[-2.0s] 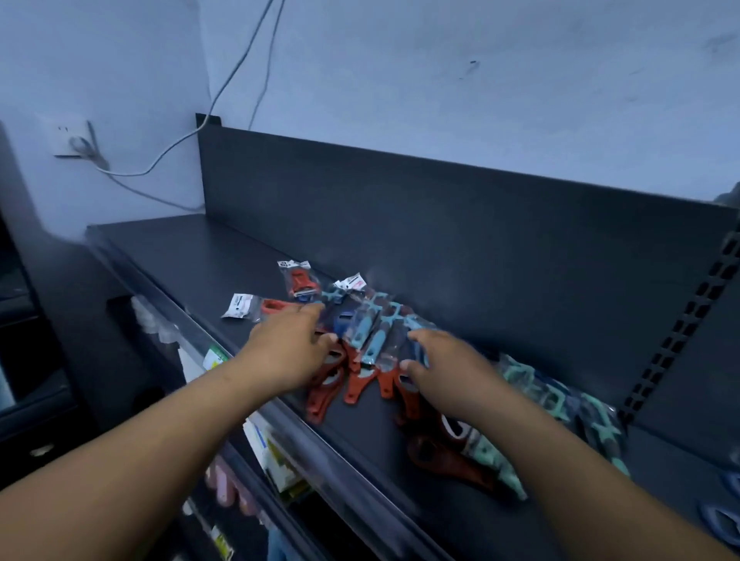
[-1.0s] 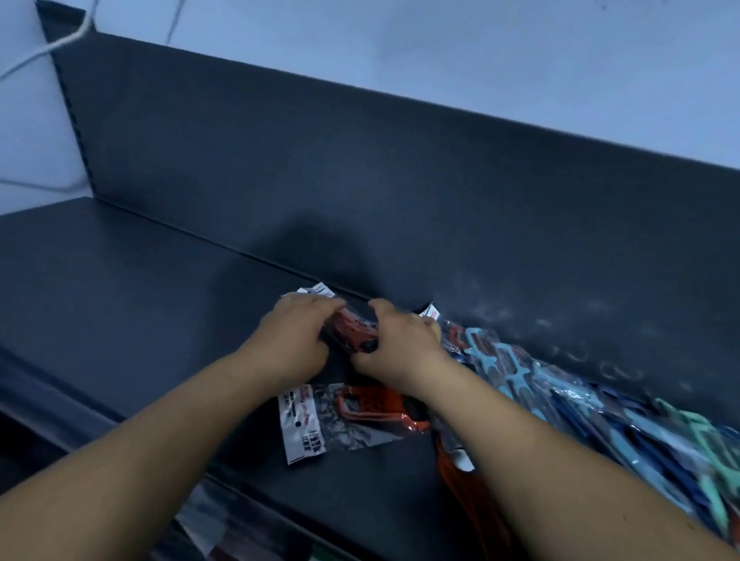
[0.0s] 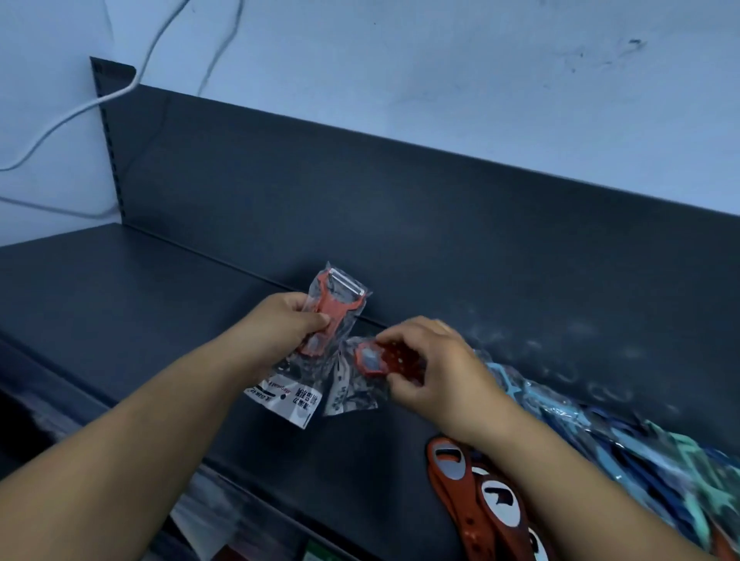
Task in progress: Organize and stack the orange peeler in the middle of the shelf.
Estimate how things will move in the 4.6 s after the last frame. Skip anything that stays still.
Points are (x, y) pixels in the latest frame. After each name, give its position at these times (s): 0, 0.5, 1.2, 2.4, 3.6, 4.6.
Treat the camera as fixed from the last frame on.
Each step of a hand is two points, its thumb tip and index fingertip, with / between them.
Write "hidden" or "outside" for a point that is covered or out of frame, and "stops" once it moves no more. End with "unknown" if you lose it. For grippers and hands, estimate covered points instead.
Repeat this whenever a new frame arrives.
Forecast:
packaged orange peeler: (320, 335) (384, 359) (434, 383) (376, 369) (393, 371) (435, 374)
packaged orange peeler: (372, 368) (425, 332) (460, 396) (382, 373) hidden hidden
bunch of packaged orange peelers: hidden hidden hidden (424, 360) (437, 391) (526, 433)
left hand: (329, 319)/(333, 324) (400, 355)/(407, 346) (437, 327)/(458, 351) (380, 360)/(390, 354) (416, 334)/(431, 359) (457, 372)/(463, 362)
right hand: (390, 373)/(373, 338) (442, 337)/(477, 301) (464, 366)/(455, 351) (439, 379)/(433, 348) (473, 409)/(455, 398) (516, 376)/(494, 375)

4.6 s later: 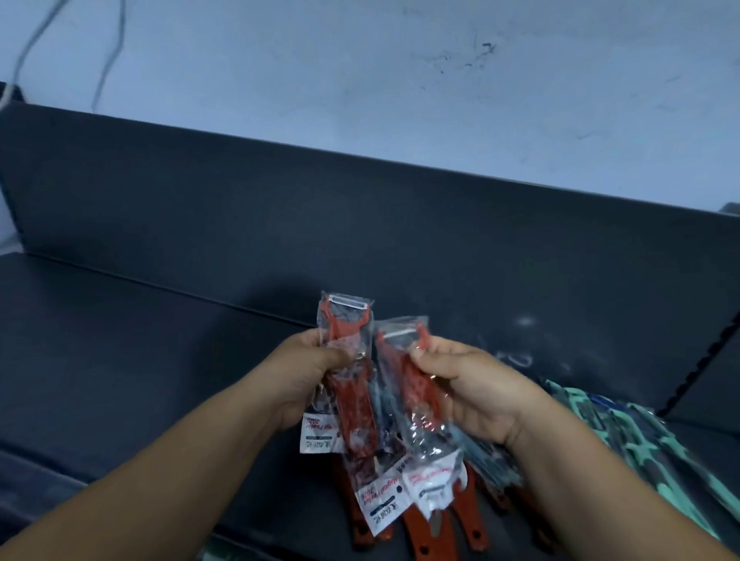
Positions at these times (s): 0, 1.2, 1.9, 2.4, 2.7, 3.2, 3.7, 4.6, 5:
packaged orange peeler: (341, 364) (345, 337) (513, 431) (578, 455) (646, 470) (594, 487) (713, 480) outside outside
bunch of packaged orange peelers: (414, 405) (448, 434) (516, 444) (578, 462) (646, 476) (594, 492) (714, 485) outside outside
left hand: (356, 359)/(362, 349) (339, 320)/(353, 312) (516, 386)/(508, 381) (588, 433)/(607, 410) (525, 419)/(498, 377) (498, 448)/(466, 397) (635, 484)/(597, 418) outside/(720, 433) outside
right hand: (406, 354)/(388, 357) (439, 389)/(430, 392) (557, 366)/(493, 373) (557, 399)/(548, 389) (628, 421)/(613, 413) (570, 427)/(556, 414) (680, 427)/(672, 413) outside/(725, 417) outside

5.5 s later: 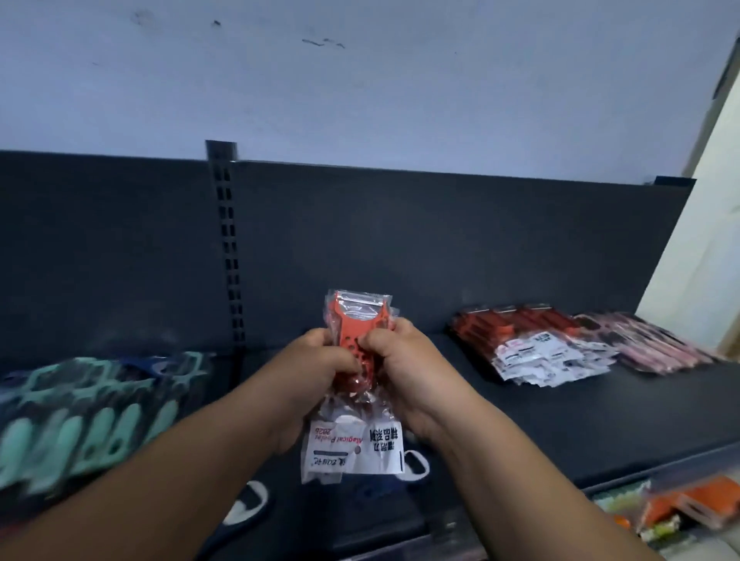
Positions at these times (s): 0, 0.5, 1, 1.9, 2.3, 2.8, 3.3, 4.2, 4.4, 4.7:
packaged orange peeler: (357, 379) (506, 332) (520, 331) (549, 309) (526, 324) (531, 325) (526, 327) (531, 331) stops
bunch of packaged orange peelers: (357, 384) (522, 332) (537, 330) (559, 307) (536, 322) (543, 321) (541, 321) (568, 324) stops
left hand: (358, 370)/(370, 349) (528, 315)/(528, 304) (543, 305)/(548, 306) (507, 315)/(490, 311) (516, 322)/(503, 311) (514, 321)/(497, 315) (506, 322)/(495, 313) (504, 322)/(487, 310) (505, 321)/(487, 311) (502, 314)/(472, 300)
right hand: (351, 344)/(344, 323) (518, 305)/(514, 293) (527, 302)/(532, 295) (555, 288)/(547, 294) (528, 302)/(529, 300) (530, 290)/(538, 293) (529, 307)/(528, 292) (557, 313)/(563, 313) (559, 305)/(558, 316) (565, 303)/(554, 300)

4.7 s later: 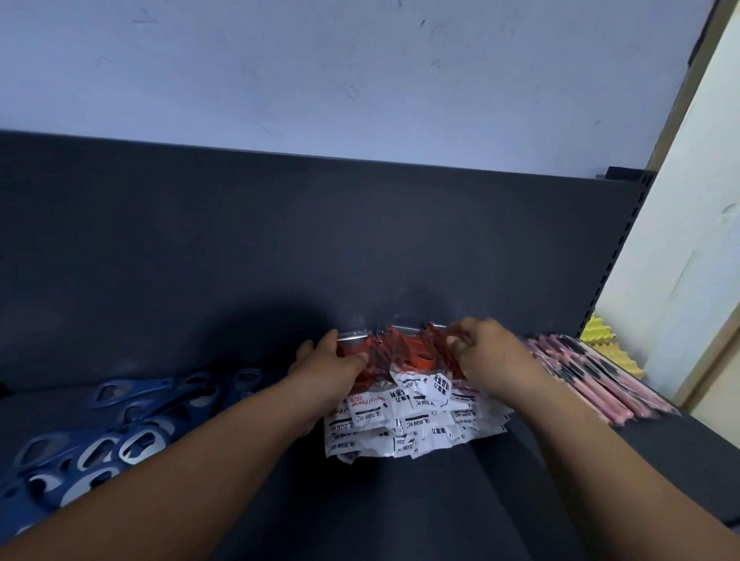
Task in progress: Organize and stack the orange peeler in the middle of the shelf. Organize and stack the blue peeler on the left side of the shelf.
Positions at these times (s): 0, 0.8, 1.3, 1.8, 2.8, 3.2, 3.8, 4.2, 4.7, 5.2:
packaged light blue peeler: hidden (50, 546) (50, 546) (24, 440) (23, 407) (164, 403) (195, 443) stops
dark blue bottle opener: hidden hidden (42, 530) (42, 530) (42, 530) (42, 530) outside outside outside outside
left hand: (363, 349)/(340, 326) (111, 412)/(79, 365) outside outside outside outside outside outside outside outside
right hand: (450, 337)/(444, 330) (167, 435)/(174, 386) (154, 501)/(188, 434) (94, 506)/(135, 405) (77, 462)/(73, 389) (126, 454)/(156, 414) outside outside outside outside

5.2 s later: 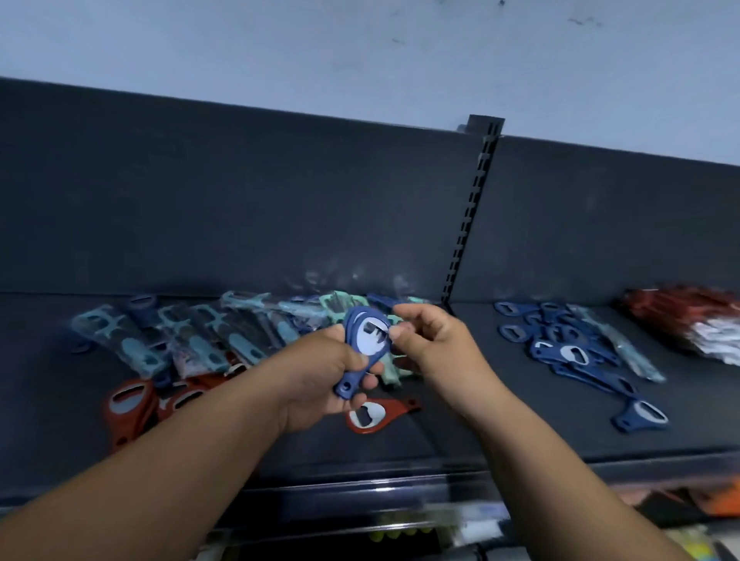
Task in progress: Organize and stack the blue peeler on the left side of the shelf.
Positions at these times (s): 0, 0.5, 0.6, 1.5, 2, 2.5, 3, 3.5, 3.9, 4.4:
dark blue bottle opener: (361, 350) (478, 342) (498, 344) (532, 352) (531, 349) (486, 333) (330, 267) (134, 254) (50, 267) outside
dark blue bottle opener: (364, 349) (482, 343) (501, 344) (533, 353) (531, 349) hidden hidden hidden hidden hidden
dark blue bottle opener: (641, 416) (641, 416) (622, 387) (605, 391) (602, 374) (506, 323) hidden hidden hidden hidden
left hand: (364, 362)/(384, 341) (480, 353)/(501, 333) (497, 356)/(521, 335) (536, 363)/(551, 347) (532, 362)/(545, 346) (501, 344)/(509, 329) (341, 310)/(350, 278) (133, 294)/(132, 263) (35, 301)/(11, 272) outside
right hand: (388, 332)/(389, 315) (612, 390)/(632, 372) (616, 410)/(629, 384) (624, 384)/(629, 376) (611, 385)/(619, 377) (502, 336)/(500, 308) (303, 266)/(309, 268) (109, 251)/(128, 264) (20, 252)/(33, 267) outside/(15, 265)

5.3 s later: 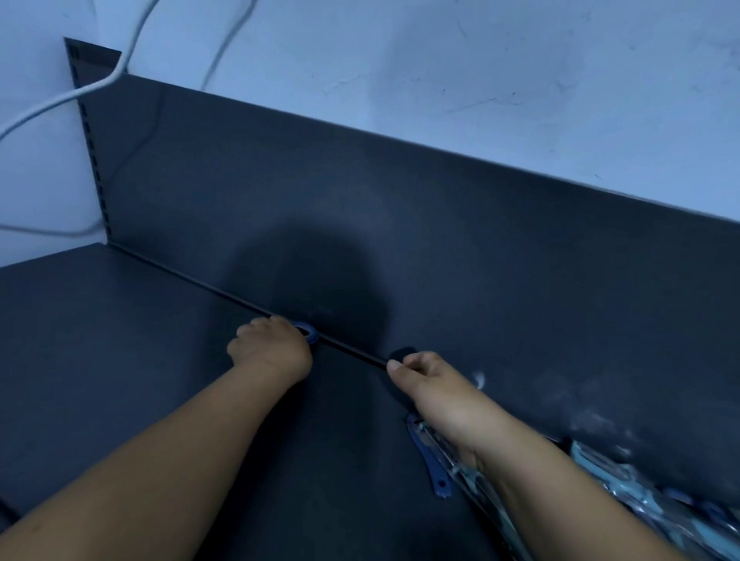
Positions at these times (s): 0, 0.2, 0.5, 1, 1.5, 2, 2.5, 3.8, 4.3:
dark blue bottle opener: (298, 334) (302, 334) (310, 332) (292, 348) stops
packaged light blue peeler: hidden (487, 501) (487, 501) (487, 501) (462, 462) (496, 409) (524, 478) (503, 481) (495, 478)
packaged light blue peeler: hidden hidden hidden (687, 526) (687, 526) (687, 526) (615, 482) (505, 511) (497, 511)
left hand: (288, 358)/(267, 325) (322, 347)/(274, 322) (321, 338)/(283, 327) (411, 380)/(401, 335) (449, 437)/(445, 390) (576, 461)/(582, 458) (589, 496)/(603, 488) (568, 502)/(588, 503) (557, 502)/(572, 500)
right hand: (390, 354)/(398, 357) (405, 363)/(416, 356) (423, 375)/(433, 364) (461, 447)/(471, 403) (500, 521)/(511, 496) (546, 500)/(570, 493) (733, 556)/(700, 503) outside/(671, 545) outside/(634, 521)

